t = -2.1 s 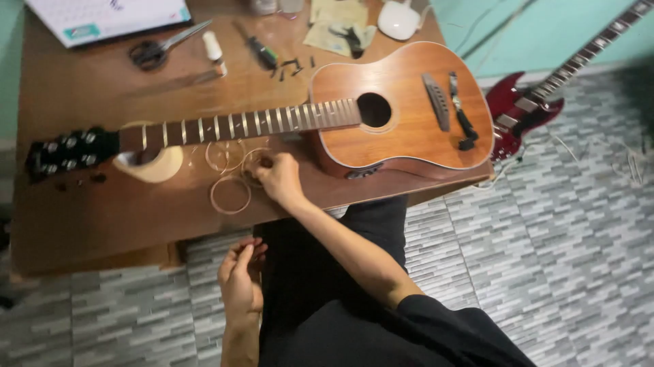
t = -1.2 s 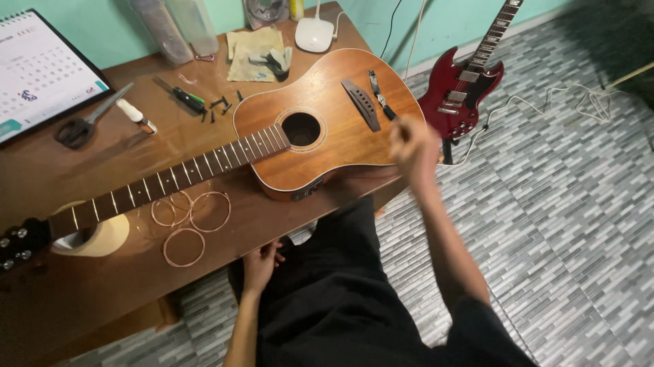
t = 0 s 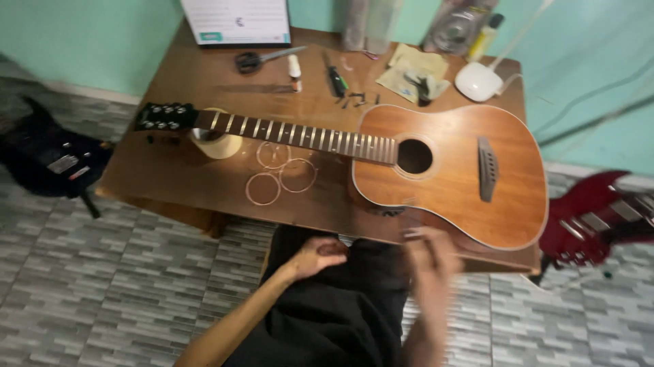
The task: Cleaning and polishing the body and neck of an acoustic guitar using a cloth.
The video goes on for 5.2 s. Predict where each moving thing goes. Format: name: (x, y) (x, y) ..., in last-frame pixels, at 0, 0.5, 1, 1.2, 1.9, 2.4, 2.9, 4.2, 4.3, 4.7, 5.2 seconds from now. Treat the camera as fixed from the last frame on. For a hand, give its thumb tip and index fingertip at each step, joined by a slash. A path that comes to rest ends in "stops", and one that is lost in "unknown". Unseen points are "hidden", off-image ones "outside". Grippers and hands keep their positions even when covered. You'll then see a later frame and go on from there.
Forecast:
black string winder with metal cutter: (432, 204) (361, 234) (343, 220) (331, 222) (301, 238) (294, 246) (382, 93) (347, 63) (349, 60) (354, 70) (354, 70)
gray cloth: (420, 87) (420, 87) (420, 87) (420, 87) (420, 87) (420, 87) (420, 87) (420, 87) (420, 87) (418, 88) (424, 60)
left hand: (345, 260)/(347, 251) (334, 281)/(340, 265) (301, 218)/(308, 215) (293, 215)/(300, 214) (307, 229)/(307, 218) (286, 223)/(285, 263) (323, 229)/(316, 231) (318, 228)/(315, 226) (318, 228)/(315, 226) (318, 229)/(317, 225) (309, 261)/(315, 254)
right hand: (411, 239)/(409, 234) (357, 243)/(355, 226) (376, 213)/(375, 204) (360, 215)/(364, 201) (300, 260)/(308, 232) (299, 260)/(301, 233) (383, 95)/(381, 89) (353, 70)/(356, 49) (346, 70)/(358, 48) (417, 73)/(424, 60) (429, 60)/(430, 53)

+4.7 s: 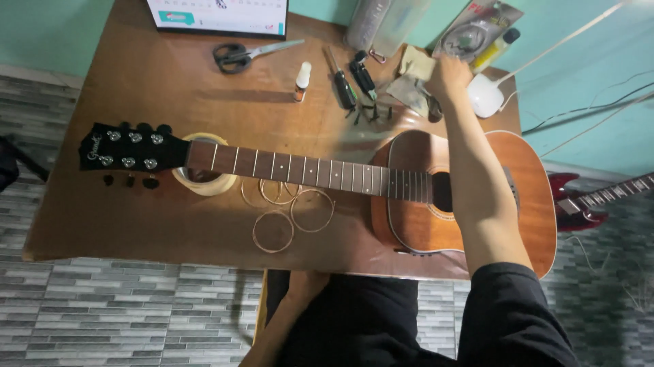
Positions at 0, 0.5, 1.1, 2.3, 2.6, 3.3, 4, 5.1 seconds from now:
gray cloth: (429, 99) (448, 75) (392, 316) (349, 313) (349, 309) (356, 321) (330, 310) (367, 273)
left hand: (336, 265)/(331, 259) (346, 318)/(347, 304) (398, 302)/(386, 311) outside/(355, 339) (301, 334)/(315, 288) (349, 337)/(353, 271) (333, 273)/(347, 281) outside
right hand: (430, 84)/(437, 68) (454, 75)/(454, 67) (405, 298)/(414, 295) (373, 292)/(383, 271) (391, 331)/(376, 280) (375, 366)/(377, 292) (353, 337)/(351, 330) (383, 273)/(378, 268)

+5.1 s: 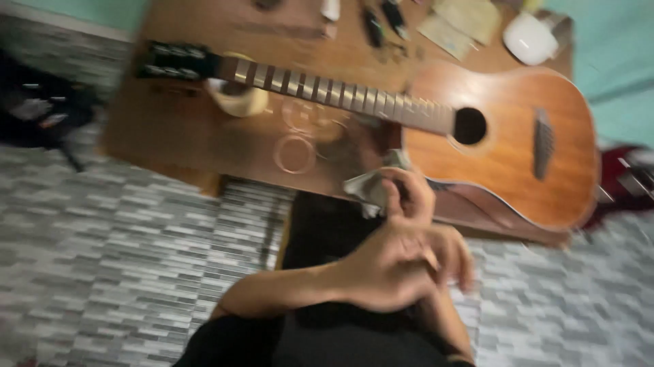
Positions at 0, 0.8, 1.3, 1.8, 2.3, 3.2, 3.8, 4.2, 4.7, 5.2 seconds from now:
gray cloth: (374, 185) (367, 165) stops
small spray bottle: (330, 15) (331, 6) (516, 82) (366, 241) (372, 237) (452, 212) (444, 185) (533, 193) (579, 208) (614, 175)
clear spray bottle cap: hidden hidden (561, 50) (365, 219) (335, 199) (351, 224) (347, 223) (349, 224) stops
left hand: (459, 264)/(442, 287) (359, 219)/(369, 220) (360, 224)/(370, 223) (370, 220)/(382, 219) (336, 196)/(344, 200) (361, 224)/(367, 225) stops
right hand: (387, 180)/(383, 176) (327, 15)/outside (571, 51)/(558, 55) (366, 232)/(356, 225) (371, 240)/(370, 219) (472, 197)/(470, 173) (447, 174)/(450, 158) (528, 185)/(537, 169) (580, 201)/(587, 189) (613, 171)/(615, 157)

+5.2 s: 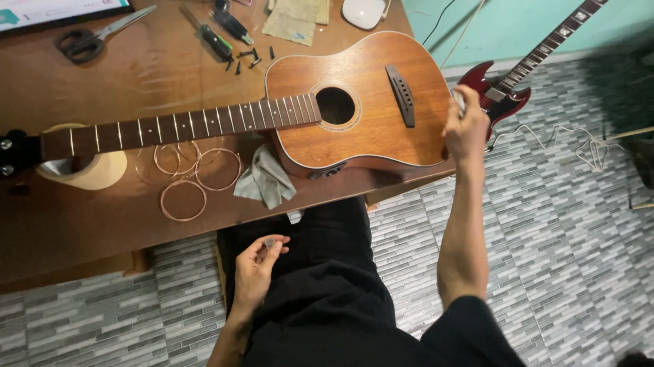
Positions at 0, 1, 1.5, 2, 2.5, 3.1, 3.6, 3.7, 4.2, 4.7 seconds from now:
small spray bottle: (459, 104) (395, 50) (312, 67) (391, 71) (407, 95) (300, 118) (242, 120) (225, 122) (131, 135) (60, 150)
clear spray bottle cap: (269, 245) (260, 244) (263, 244) (265, 243) (270, 241) (272, 244) (259, 247) (255, 249) (233, 254) (214, 262)
left hand: (278, 242)/(286, 238) (270, 243)/(277, 239) (273, 242)/(280, 238) (277, 241)/(279, 235) (282, 243)/(281, 234) (285, 245)/(283, 234) (272, 246)/(270, 237) (267, 247)/(265, 238) (245, 249)/(246, 242) (229, 257)/(231, 252)
right hand: (455, 101)/(453, 89) (387, 48)/(381, 40) (310, 70)/(302, 63) (381, 67)/(374, 52) (399, 94)/(393, 85) (299, 115)/(288, 99) (239, 122)/(228, 108) (222, 125)/(209, 112) (136, 138)/(122, 129) (65, 148)/(53, 140)

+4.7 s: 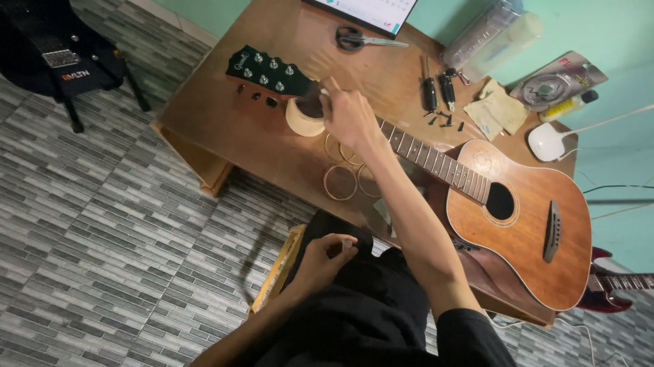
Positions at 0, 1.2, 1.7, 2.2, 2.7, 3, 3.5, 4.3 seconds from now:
small spray bottle: (326, 100) (445, 160) (405, 76) stops
clear spray bottle cap: (346, 246) (449, 146) (412, 66) stops
stained pale yellow cloth: (484, 118) (484, 118) (484, 118) (484, 118) (486, 101) (486, 181) (453, 243) (488, 240)
left hand: (356, 250)/(357, 247) (373, 225)/(372, 200) (362, 230)/(366, 211) (370, 227)/(374, 211) (388, 222)/(391, 214) (447, 220)/(434, 164) (455, 236)/(458, 253) (492, 226)/(491, 219)
right hand: (326, 99)/(323, 89) (435, 165)/(445, 146) (398, 81)/(423, 41) (451, 92)/(455, 96) (492, 114)/(489, 116) (504, 191)/(509, 196) (497, 266)/(490, 257) (504, 242)/(508, 238)

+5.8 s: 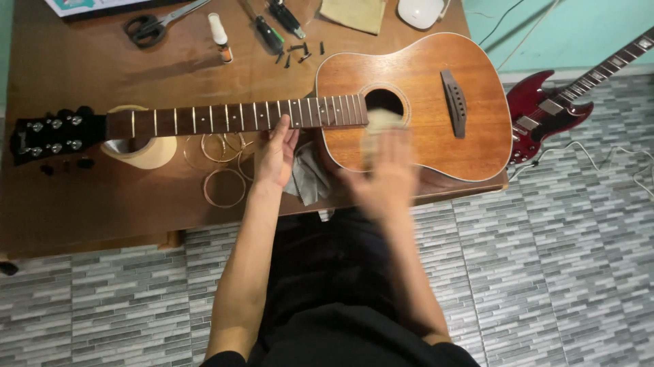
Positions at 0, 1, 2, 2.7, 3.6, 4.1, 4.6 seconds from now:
stained pale yellow cloth: (382, 131) (459, 139) (432, 109) (422, 89) (407, 122) (429, 71) (479, 49)
left hand: (287, 119)/(279, 119) (290, 110)/(288, 115) (284, 120)/(276, 114) (290, 117)/(272, 124) (291, 107)/(280, 122) (288, 119)/(278, 120) (288, 119)/(261, 136)
right hand: (344, 176)/(385, 134) (423, 157)/(454, 143) (388, 136)/(430, 105) (390, 114)/(424, 80) (393, 162)/(414, 123) (392, 94)/(426, 66) (431, 43)/(469, 41)

